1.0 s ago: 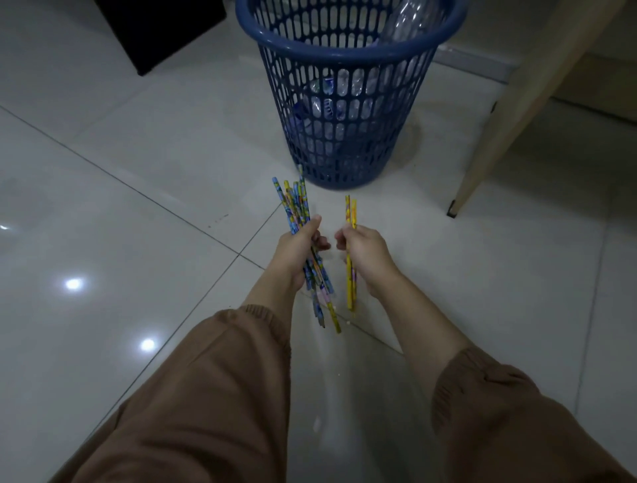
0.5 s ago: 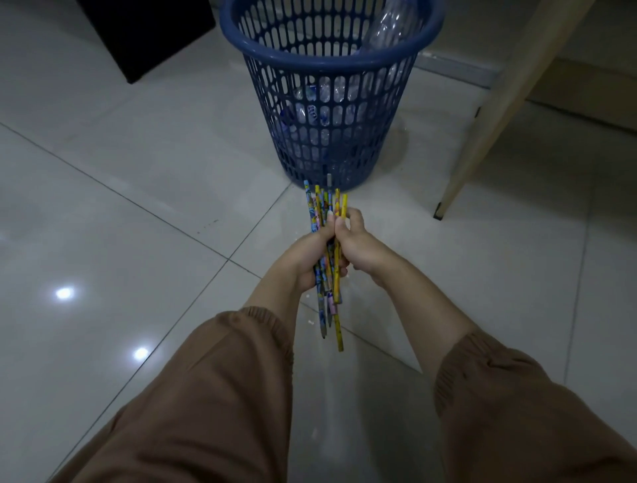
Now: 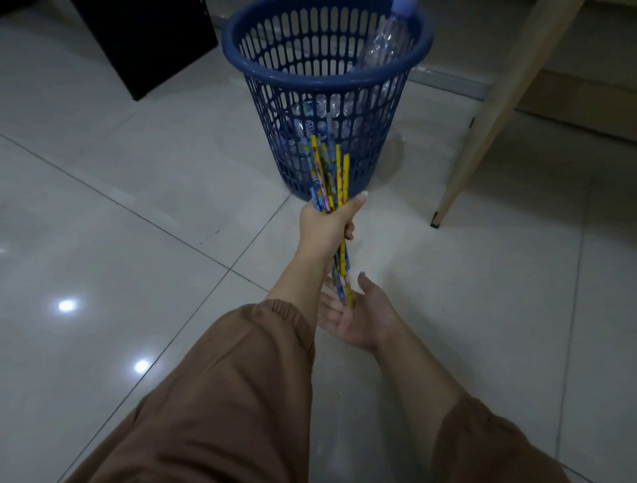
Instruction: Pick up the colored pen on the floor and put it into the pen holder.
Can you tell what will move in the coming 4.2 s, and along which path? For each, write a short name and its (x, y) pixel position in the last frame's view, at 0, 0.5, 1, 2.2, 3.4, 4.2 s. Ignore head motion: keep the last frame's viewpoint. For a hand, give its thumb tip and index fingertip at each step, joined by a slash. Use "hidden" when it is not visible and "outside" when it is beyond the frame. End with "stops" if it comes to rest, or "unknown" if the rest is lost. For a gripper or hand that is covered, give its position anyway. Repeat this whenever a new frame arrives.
bunch of colored pens: (333, 219) (364, 140) outside hidden hidden hidden
left hand: (365, 198)/(343, 207) (398, 139)/(382, 144) unknown
right hand: (362, 273)/(321, 284) (362, 175)/(341, 168) outside unknown

